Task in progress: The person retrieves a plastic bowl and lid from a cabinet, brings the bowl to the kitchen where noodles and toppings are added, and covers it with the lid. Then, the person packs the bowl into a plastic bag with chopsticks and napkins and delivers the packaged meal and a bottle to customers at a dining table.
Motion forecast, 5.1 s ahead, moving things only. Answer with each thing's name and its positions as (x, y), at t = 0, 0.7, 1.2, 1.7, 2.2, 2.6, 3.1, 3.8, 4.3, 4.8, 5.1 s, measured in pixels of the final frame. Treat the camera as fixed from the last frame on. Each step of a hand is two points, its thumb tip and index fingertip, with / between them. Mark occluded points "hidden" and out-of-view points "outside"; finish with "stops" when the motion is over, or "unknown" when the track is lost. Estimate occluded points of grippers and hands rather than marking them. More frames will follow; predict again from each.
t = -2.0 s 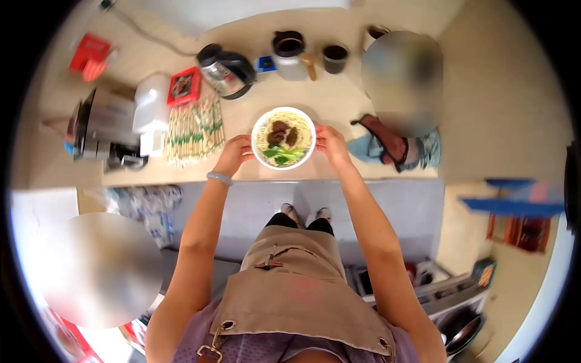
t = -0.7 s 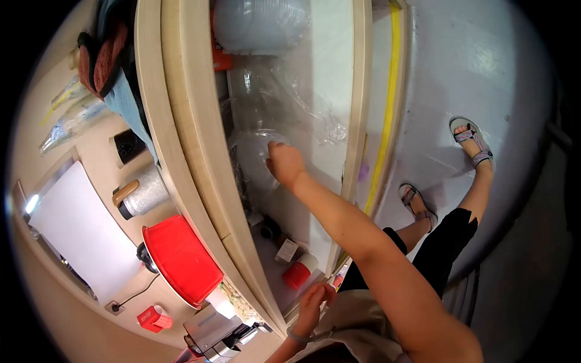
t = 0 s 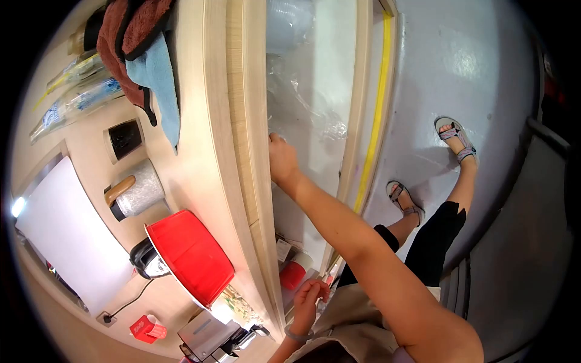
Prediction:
red and white noodle bowl: (191, 259) (191, 259) (191, 259) (188, 260) (190, 256) (194, 261) (195, 267) (200, 277) (197, 274) (195, 276) (190, 276)
clear round plastic lid: (287, 168) (453, 242) (174, 273) (178, 271) (183, 267) (187, 271) (189, 276) (195, 284) (193, 279) (192, 280) (188, 279)
left hand: (316, 284)/(324, 287) (300, 358)/(314, 360) (200, 328)/(212, 311) (198, 300)/(209, 301) (204, 299)/(210, 300) (210, 303)/(214, 299) (206, 297)/(210, 296) (200, 304)/(212, 291) (212, 302)/(212, 290) (216, 314)/(217, 295) (212, 312)/(217, 301)
right hand: (266, 153)/(265, 145) (475, 303)/(485, 294) (158, 269)/(161, 258) (168, 265)/(175, 256) (154, 242)/(167, 231) (157, 245)/(169, 237) (154, 252)/(166, 244) (164, 263)/(175, 256) (171, 267)/(178, 262) (170, 261)/(176, 256) (176, 270)/(184, 265)

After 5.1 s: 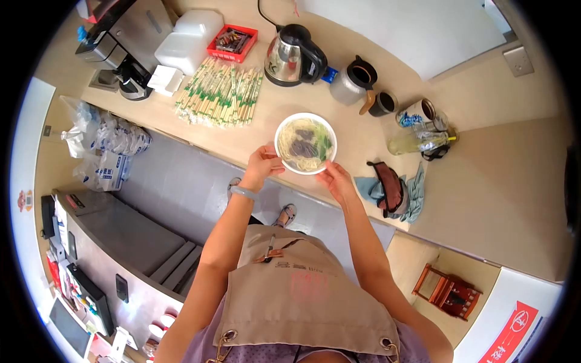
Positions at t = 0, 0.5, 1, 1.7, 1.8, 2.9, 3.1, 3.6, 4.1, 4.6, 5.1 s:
translucent plastic bag: hidden hidden hidden (86, 138) (86, 139) (154, 182) (138, 174) (124, 134) (168, 165) (158, 159) (138, 89)
left hand: (282, 157)/(278, 150) (280, 147)/(279, 141) (134, 153)/(145, 149) (100, 209)/(104, 202) (98, 206)/(101, 200) (151, 156)/(152, 145) (151, 153)/(155, 131) (145, 112)/(151, 75) (170, 159)/(170, 154) (151, 137)/(150, 127) (130, 127)/(135, 127)
right hand: (326, 164)/(324, 164) (336, 162)/(330, 158) (228, 181)/(229, 181) (86, 139)/(88, 139) (87, 139)/(88, 139) (212, 179)/(218, 182) (207, 139)/(212, 118) (175, 156)/(178, 146) (183, 171)/(193, 168) (177, 128)/(198, 129) (180, 116)/(185, 102)

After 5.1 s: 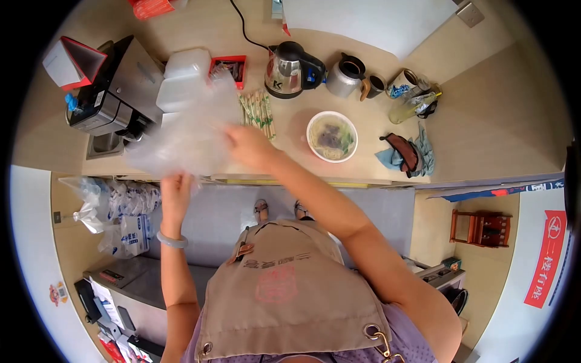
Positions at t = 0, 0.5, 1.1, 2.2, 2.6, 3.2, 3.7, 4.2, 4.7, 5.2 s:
red and white noodle bowl: (332, 136) (331, 136) (371, 137) (370, 138) (374, 137) (375, 131) (318, 130) (318, 139) stops
clear round plastic lid: (332, 136) (331, 136) (372, 137) (372, 137) (374, 137) (375, 131) (318, 130) (319, 138) stops
translucent plastic bag: (186, 134) (281, 154) (348, 132) (315, 134) (315, 134) (315, 134) (315, 134) (320, 143) (329, 126) (324, 131)
left hand: (180, 175)/(184, 173) (220, 153)/(240, 141) (293, 122)/(302, 111) (309, 148)/(293, 132) (354, 145)/(349, 143) (362, 151)/(360, 149) (309, 151)/(307, 152) (288, 160)/(284, 158) (301, 134)/(304, 132) (323, 142)/(315, 132)
right hand: (232, 149)/(230, 135) (353, 140)/(351, 139) (387, 137)/(383, 137) (335, 116)/(327, 105) (389, 126)/(388, 123) (393, 112)/(390, 116) (331, 109)/(330, 112) (343, 120)/(343, 117) (365, 89)/(360, 82) (324, 80)/(320, 68)

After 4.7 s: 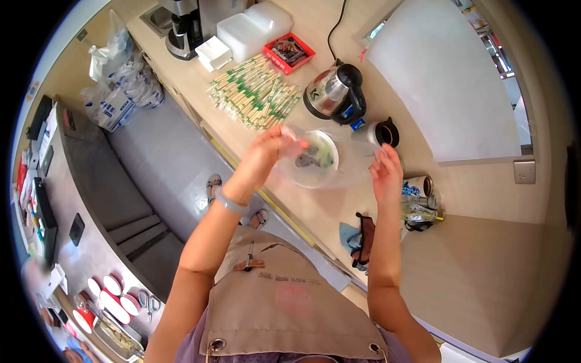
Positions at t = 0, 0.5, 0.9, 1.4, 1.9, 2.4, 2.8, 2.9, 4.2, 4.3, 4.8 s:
translucent plastic bag: (322, 159) (315, 159) (334, 161) stops
wrapped pair of chopsticks: hidden hidden (274, 109) (281, 100) (299, 88) (34, 233) (73, 344) (77, 346) hidden hidden hidden
left hand: (289, 137)/(294, 138) (301, 160)/(303, 147) (159, 174)/(168, 172) (119, 146)/(126, 142) (118, 147)/(127, 146) (102, 263)/(103, 253) outside/(133, 358) outside/(138, 362) (82, 310)/(82, 295) (76, 281)/(78, 266) (105, 176)/(116, 170)
right hand: (382, 155)/(383, 146) (353, 111)/(359, 100) (259, 101)/(273, 104) (276, 101)/(275, 103) (293, 89)/(291, 93) (38, 232)/(42, 240) (76, 345)/(79, 346) (79, 348)/(82, 349) (46, 281)/(53, 279) (57, 212)/(62, 214) (202, 56)/(208, 49)

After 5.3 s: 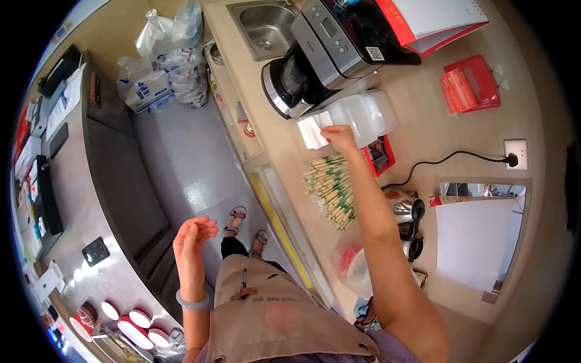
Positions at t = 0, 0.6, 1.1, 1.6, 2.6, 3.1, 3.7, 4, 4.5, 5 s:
translucent plastic bag: (356, 267) (356, 267) (356, 267) (356, 267) (363, 271) (372, 278) (380, 284) (380, 288) (370, 278) (371, 273)
white paper napkin: (315, 130) (335, 121) (346, 123) (446, 261) (373, 273) stops
wrapped pair of chopsticks: hidden hidden hidden hidden (363, 224) (419, 243) (399, 306) stops
left hand: (191, 224)/(206, 220) (298, 180)/(306, 173) (324, 145)/(328, 135) (383, 273)/(387, 249) (356, 287)/(364, 281) (359, 285)/(367, 280) (382, 294)/(384, 293) (400, 288)/(400, 285) (395, 269)/(391, 272) (391, 265)/(390, 263)
right hand: (321, 133)/(322, 132) (360, 119)/(360, 117) (367, 122)/(367, 123) (448, 278)/(449, 272) (363, 215)/(363, 214) (399, 243)/(399, 242) (392, 303)/(398, 296) (400, 293)/(399, 290) (389, 270)/(391, 267) (394, 269)/(393, 268)

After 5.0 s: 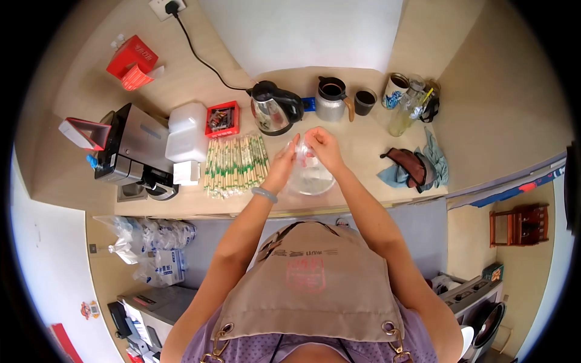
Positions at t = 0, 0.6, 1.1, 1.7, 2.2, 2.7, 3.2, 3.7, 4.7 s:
red and white noodle bowl: (311, 172) (311, 172) (311, 172) (311, 172) (311, 172) (311, 172) (311, 172) (311, 172) (407, 216)
clear round plastic lid: (311, 172) (311, 172) (311, 172) (311, 172) (311, 172) (311, 172) (311, 172) (311, 172) (413, 215)
translucent plastic bag: (310, 166) (309, 170) (310, 167) (307, 165) (310, 161) (309, 158) (309, 160) (312, 158) (390, 203)
left hand: (294, 144)/(303, 140) (308, 148)/(313, 156) (287, 142)/(294, 145) (297, 139)/(301, 133) (287, 126)/(292, 143) (260, 126)/(282, 136) (290, 118)/(309, 136) (268, 122)/(293, 137) (349, 136)/(361, 160)
right hand: (306, 140)/(306, 140) (319, 155)/(318, 166) (342, 163)/(343, 169) (305, 148)/(305, 145) (311, 134)/(307, 132) (342, 145)/(339, 139) (310, 145)/(312, 131) (333, 138)/(328, 143) (445, 195)/(455, 184)

